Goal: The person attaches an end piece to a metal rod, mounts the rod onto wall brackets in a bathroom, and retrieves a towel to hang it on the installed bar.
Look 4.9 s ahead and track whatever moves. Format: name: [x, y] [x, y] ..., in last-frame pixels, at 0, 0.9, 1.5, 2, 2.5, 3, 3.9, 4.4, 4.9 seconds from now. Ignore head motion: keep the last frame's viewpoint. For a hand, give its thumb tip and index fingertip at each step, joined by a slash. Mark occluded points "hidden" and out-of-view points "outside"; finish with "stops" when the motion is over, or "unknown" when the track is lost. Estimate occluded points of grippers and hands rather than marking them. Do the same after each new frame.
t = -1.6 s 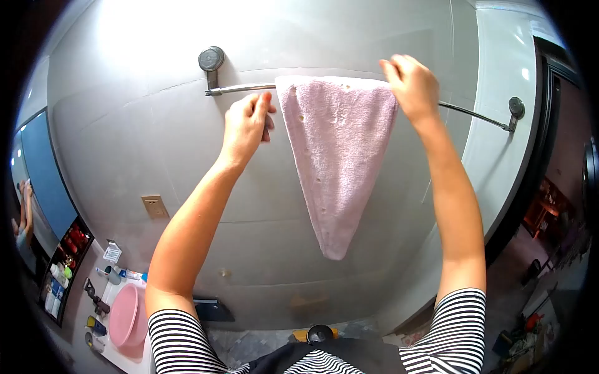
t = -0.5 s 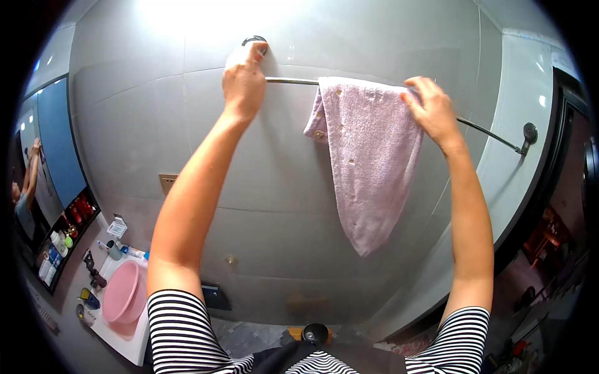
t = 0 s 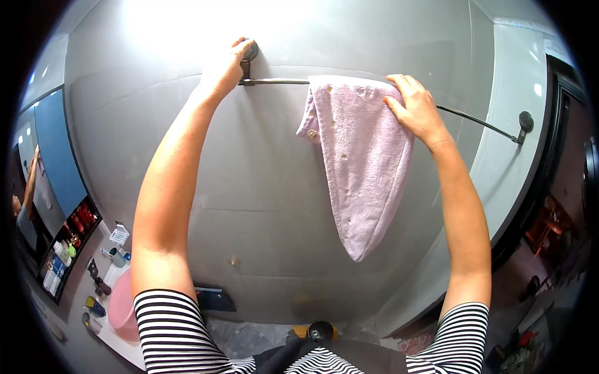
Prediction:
left hand: [226, 63]/[251, 40] [337, 65]/[355, 54] [358, 109]/[383, 100] [372, 102]/[396, 90] [407, 90]/[414, 84] unknown
right hand: [385, 102]/[390, 86] [532, 123]/[528, 104] [503, 134]/[497, 112] [493, 165]/[498, 144] [488, 224]/[488, 210] unknown

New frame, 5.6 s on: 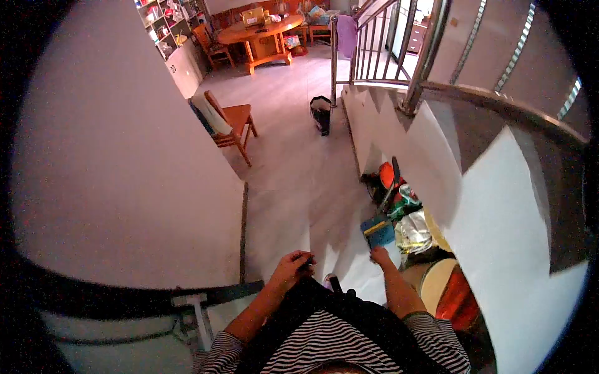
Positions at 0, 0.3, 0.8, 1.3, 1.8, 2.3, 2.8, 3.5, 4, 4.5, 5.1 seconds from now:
purple bath towel: [346, 36] [346, 36] [346, 36] [346, 36] [349, 35] [348, 22] [324, 35] [288, 102] [333, 171] [342, 242] [351, 367]
left hand: [308, 255]/[313, 256] [295, 178]/[301, 181] [299, 91]/[301, 93] [301, 55]/[302, 56] [307, 44]/[307, 46] [303, 31]/[305, 32] [309, 14]/[315, 18] [305, 57]/[303, 66] [346, 117]/[339, 131] [379, 237]/[365, 250] outside
right hand: [367, 253]/[369, 252] [333, 174]/[332, 176] [361, 170]/[360, 174] [339, 58]/[340, 59] [337, 26]/[348, 18] outside [332, 6]/[339, 10] [258, 85]/[266, 95] [287, 159]/[291, 172] [314, 212]/[318, 242] outside

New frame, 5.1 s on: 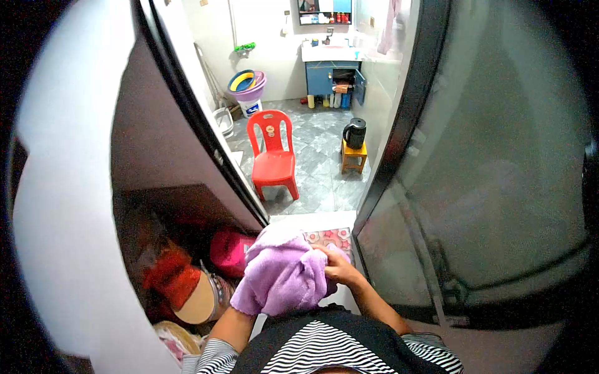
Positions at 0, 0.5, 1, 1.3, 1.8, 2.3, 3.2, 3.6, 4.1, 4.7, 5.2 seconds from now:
purple bath towel: [284, 273] [298, 116] [304, 76] [319, 54] [326, 36] [327, 32] [356, 32] [342, 30] [324, 31] [382, 6] [398, 10]
left hand: [257, 234]/[271, 226] [263, 93]/[272, 92] [305, 66]/[308, 61] [296, 39]/[300, 40] [308, 23]/[311, 24] [318, 18]/[321, 19] [334, 18]/[337, 18] [343, 22]/[347, 21] [335, 59]/[341, 64] [344, 53]/[350, 60] [361, 31]/[369, 34]
right hand: [320, 263]/[310, 242] [369, 117]/[369, 114] [326, 70]/[322, 64] [356, 52]/[355, 51] [355, 35]/[361, 38] [366, 40]/[371, 42] [358, 48]/[367, 52] [354, 22]/[365, 25] outside outside outside

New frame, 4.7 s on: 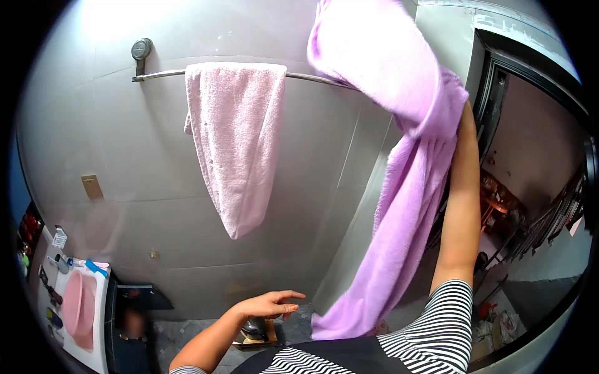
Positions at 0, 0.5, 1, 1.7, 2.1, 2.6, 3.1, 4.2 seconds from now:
purple bath towel: [412, 150] [373, 133] [367, 159] [369, 171] [356, 162] [362, 168] [351, 169] [357, 162]
left hand: [298, 308]/[304, 299] [311, 239]/[315, 225] [317, 229]/[317, 220] [383, 117]/[371, 115] [349, 65]/[336, 66] [356, 75]/[351, 77] [349, 95]/[341, 88] [312, 231]/[313, 233]
right hand: [456, 84]/[439, 79] [419, 36]/[409, 34] [374, 58]/[382, 53] [404, 109]/[396, 111] [409, 78]/[405, 77] [410, 81]/[408, 78] [414, 96]/[413, 97] [419, 127]/[420, 111]

